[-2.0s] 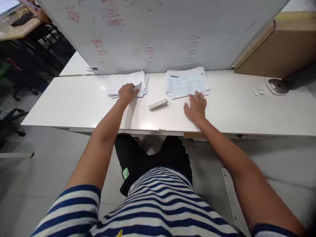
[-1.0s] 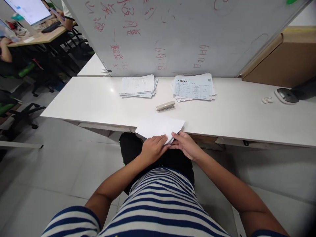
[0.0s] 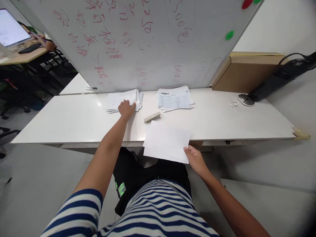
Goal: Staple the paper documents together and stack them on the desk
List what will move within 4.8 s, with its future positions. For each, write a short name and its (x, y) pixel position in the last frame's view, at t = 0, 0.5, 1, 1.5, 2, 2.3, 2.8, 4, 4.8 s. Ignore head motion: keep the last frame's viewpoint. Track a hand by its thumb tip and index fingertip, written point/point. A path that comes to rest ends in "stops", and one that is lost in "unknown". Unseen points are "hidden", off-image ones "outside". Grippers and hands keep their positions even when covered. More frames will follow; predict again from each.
paper set with printed table: (167, 142) (164, 143) (159, 144) (159, 147) (155, 141) (156, 125) (156, 130) (162, 129) (186, 142)
left hand: (134, 104)/(130, 103) (145, 130)/(142, 126) (170, 166)/(166, 153) (138, 144)/(130, 138) (137, 146)/(140, 143) (140, 132)/(140, 128) (142, 132)/(143, 126) (152, 130)/(153, 128) (163, 114)/(160, 109)
right hand: (183, 146)/(179, 148) (176, 153)/(174, 145) (181, 145)/(170, 143) (172, 149)/(171, 144) (168, 144)/(168, 140) (166, 130)/(167, 123) (168, 128)/(166, 123) (169, 133)/(169, 130) (194, 145)/(195, 142)

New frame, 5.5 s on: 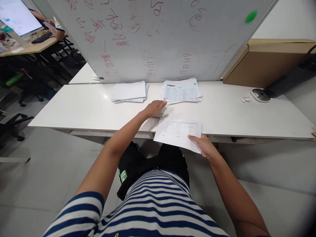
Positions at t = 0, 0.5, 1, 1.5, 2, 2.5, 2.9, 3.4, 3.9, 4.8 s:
beige stapler: (161, 109) (161, 113) (159, 114) (157, 114) (156, 115) (155, 115) (152, 113) (151, 112) (152, 113) (152, 114)
paper set with printed table: (178, 133) (178, 132) (179, 135) (178, 134) (177, 137) (182, 143) (173, 136) (173, 133) (191, 88) (180, 91)
left hand: (167, 103)/(166, 109) (167, 106)/(166, 105) (167, 106)/(166, 103) (166, 106)/(163, 103) (158, 110)/(156, 108) (153, 119)/(153, 115) (149, 118)/(151, 114) (149, 117)/(148, 115) (149, 117)/(148, 115) (154, 117)/(153, 113)
right hand: (187, 135)/(187, 133) (187, 135)/(187, 132) (187, 135)/(188, 133) (187, 135)/(187, 133) (187, 137)/(186, 134) (191, 139)/(189, 130) (183, 135)/(182, 132) (181, 134)/(182, 131) (197, 93)/(199, 91) (159, 115)/(156, 112)

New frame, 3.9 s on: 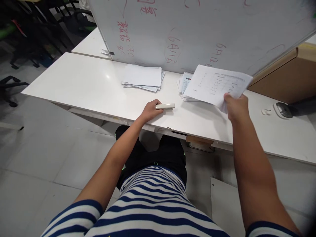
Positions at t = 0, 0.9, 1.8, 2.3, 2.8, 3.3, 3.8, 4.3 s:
beige stapler: (165, 107) (165, 108) (166, 109) (166, 108) (169, 109) (168, 109) (168, 109) (167, 119)
paper set with printed table: (216, 87) (200, 88) stops
paper set with blank white back: (142, 76) (142, 76) (142, 76) (142, 76) (142, 76) (140, 75) (142, 76) (146, 107)
left hand: (161, 111)/(160, 108) (167, 112)/(166, 107) (166, 114)/(165, 107) (167, 111)/(165, 104) (160, 88)/(156, 78) (154, 81)/(154, 83) (146, 80)/(145, 81) (150, 115)/(148, 116)
right hand: (222, 94)/(224, 93) (173, 110)/(170, 106) (173, 112)/(169, 108) (172, 112)/(171, 103) (174, 109)/(174, 98) (172, 109)/(173, 98) (173, 108)/(174, 98) (161, 120)/(163, 111)

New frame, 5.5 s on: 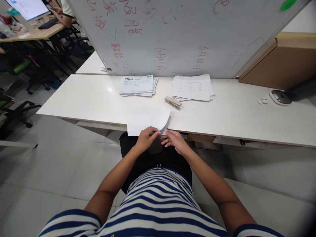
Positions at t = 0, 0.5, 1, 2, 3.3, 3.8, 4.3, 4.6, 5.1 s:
paper set with blank white back: (148, 121) (149, 121) (149, 122) (150, 126) (163, 113) (166, 116) stops
left hand: (159, 132)/(159, 133) (157, 129)/(157, 129) (158, 130)/(158, 129) (134, 126)/(130, 124) (152, 113)/(151, 111) (155, 116)/(154, 112) (154, 114)/(153, 111) stops
right hand: (164, 129)/(162, 135) (163, 130)/(164, 136) (163, 130)/(165, 138) (164, 132)/(163, 135) (171, 115)/(173, 113) (172, 120)/(175, 116) (172, 117)/(175, 115) (173, 118)/(175, 115) (174, 118)/(176, 117)

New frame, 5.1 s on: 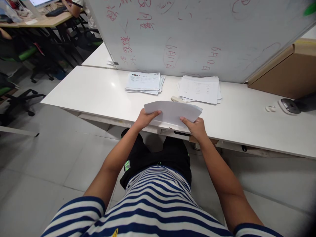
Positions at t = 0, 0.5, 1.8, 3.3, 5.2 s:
beige stapler: (178, 99) (178, 99) (185, 104) (180, 101) (153, 99)
paper set with blank white back: (172, 114) (169, 114) (208, 134) (197, 125) (203, 124)
left hand: (161, 111)/(159, 108) (159, 111)/(157, 108) (182, 106)/(189, 99) (175, 107)/(188, 102) (151, 103)/(152, 96)
right hand: (180, 118)/(182, 117) (184, 121)/(184, 126) (218, 147)/(213, 150) (205, 135)/(201, 140) (217, 140)/(215, 137)

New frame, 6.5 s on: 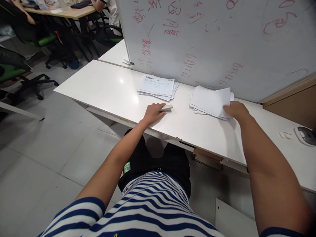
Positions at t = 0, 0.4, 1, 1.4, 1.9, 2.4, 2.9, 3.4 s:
left hand: (165, 113)/(166, 104) (166, 114)/(167, 108) (161, 103)/(162, 101) (169, 93)/(164, 87) (169, 94)/(163, 88) (165, 86)/(163, 90) stops

